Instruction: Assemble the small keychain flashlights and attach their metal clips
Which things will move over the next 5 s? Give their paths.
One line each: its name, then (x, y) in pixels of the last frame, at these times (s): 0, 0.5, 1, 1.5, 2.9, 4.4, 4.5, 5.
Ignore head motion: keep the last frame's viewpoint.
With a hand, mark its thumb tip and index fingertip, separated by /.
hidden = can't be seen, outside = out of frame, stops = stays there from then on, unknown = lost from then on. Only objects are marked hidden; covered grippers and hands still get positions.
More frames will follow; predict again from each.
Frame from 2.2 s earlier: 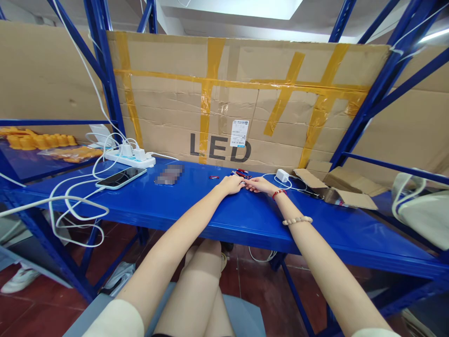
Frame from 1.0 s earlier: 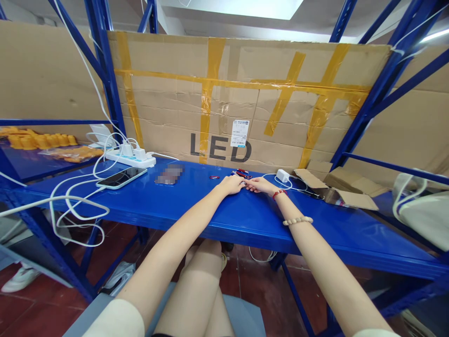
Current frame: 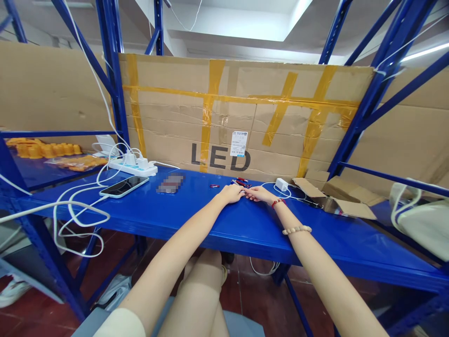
black mini flashlight body: hidden hidden hidden hidden (248, 188) (242, 178) stops
right hand: (243, 191)/(242, 192) (243, 191)/(242, 193) (243, 191)/(242, 193) (243, 190)/(242, 192) (248, 186)/(247, 188) (245, 184)/(243, 180) (241, 180)/(239, 178) (243, 176)/(241, 175)

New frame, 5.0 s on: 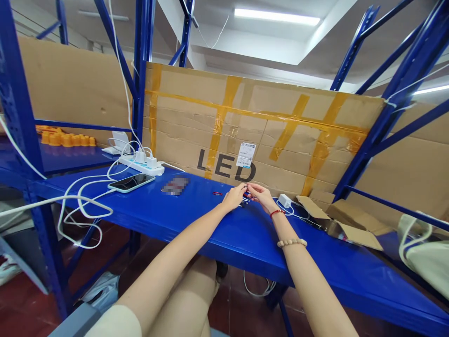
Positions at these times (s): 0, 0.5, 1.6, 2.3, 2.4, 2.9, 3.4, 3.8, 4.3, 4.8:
left hand: (248, 190)/(248, 187) (251, 198)/(249, 194) (246, 199)/(245, 193) stops
right hand: (248, 187)/(246, 186) (249, 189)/(247, 190) (248, 192)/(246, 191) (247, 193)/(245, 194) (247, 193)/(245, 193) (247, 192)/(245, 191) (247, 193)/(246, 192) (246, 195)/(245, 195) (247, 195)/(245, 195) (247, 192)/(245, 192)

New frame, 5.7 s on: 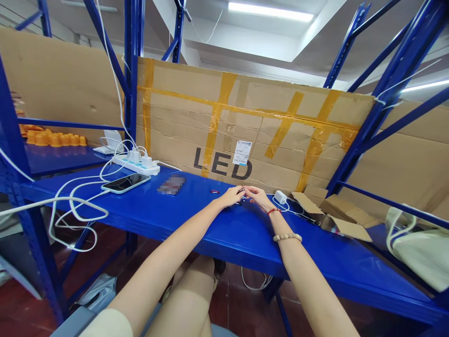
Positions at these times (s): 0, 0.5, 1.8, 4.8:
black mini flashlight body: (243, 188) (242, 187) (234, 187) (220, 198)
left hand: (247, 194)/(247, 192) (244, 197)/(243, 192) (237, 193)/(234, 188) (185, 176)/(188, 180)
right hand: (244, 189)/(241, 188) (245, 188)/(243, 188) (244, 196)/(245, 197) (219, 199)/(220, 199)

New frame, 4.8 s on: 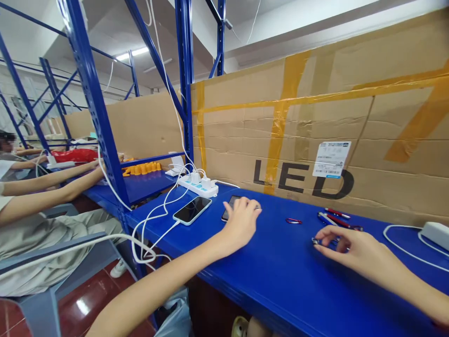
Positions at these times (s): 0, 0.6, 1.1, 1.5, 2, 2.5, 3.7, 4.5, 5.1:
black mini flashlight body: (316, 242) (290, 231) (292, 229) (295, 227) (288, 225) (290, 225) (286, 221) (288, 225) (286, 228)
small round flashlight end cap: hidden hidden hidden hidden hidden hidden (296, 219) (291, 224) (292, 228)
left hand: (257, 208)/(261, 212) (247, 196)/(253, 202) (290, 226)/(295, 226) (290, 224)/(294, 225) (287, 221)/(291, 223) (288, 224)/(290, 227) (287, 221)/(291, 225) (287, 225)/(294, 226) (288, 230)/(287, 233)
right hand: (315, 245)/(316, 242) (289, 233)/(291, 234) (293, 235)/(293, 230) (292, 232)/(292, 230) (286, 233)/(287, 231) (286, 233)/(285, 235) (295, 216)/(293, 215) (291, 223)/(293, 226) (294, 226)/(294, 233)

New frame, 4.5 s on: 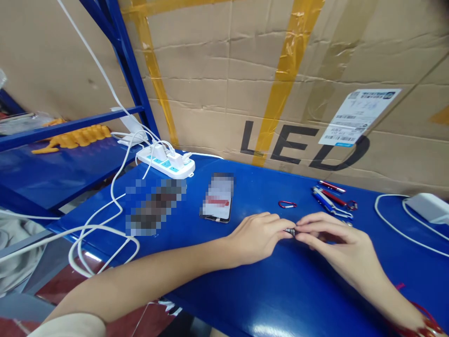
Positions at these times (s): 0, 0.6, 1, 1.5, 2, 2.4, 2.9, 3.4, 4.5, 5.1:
black mini flashlight body: (288, 231) (287, 236) (288, 238) (286, 230) (290, 227) (283, 222) (277, 215) (274, 220) (283, 236) (289, 238)
small round flashlight end cap: (294, 232) (296, 239) (296, 241) (295, 233) (299, 231) (306, 229) (314, 227) (314, 226) hidden hidden
left hand: (288, 231)/(294, 228) (288, 238)/(286, 241) (289, 240)/(287, 243) (289, 233)/(302, 227) (291, 232)/(302, 227) (290, 226)/(295, 226) (283, 214)/(287, 220) (290, 222)/(279, 225) (296, 240)/(287, 243) (295, 245)/(292, 247)
right hand: (296, 234)/(296, 233) (300, 239)/(298, 247) (300, 240)/(304, 254) (296, 234)/(301, 244) (302, 235)/(300, 233) (309, 226)/(307, 214) (329, 229)/(331, 222) (321, 237)/(313, 226) (317, 233)/(313, 222) (302, 245)/(298, 235)

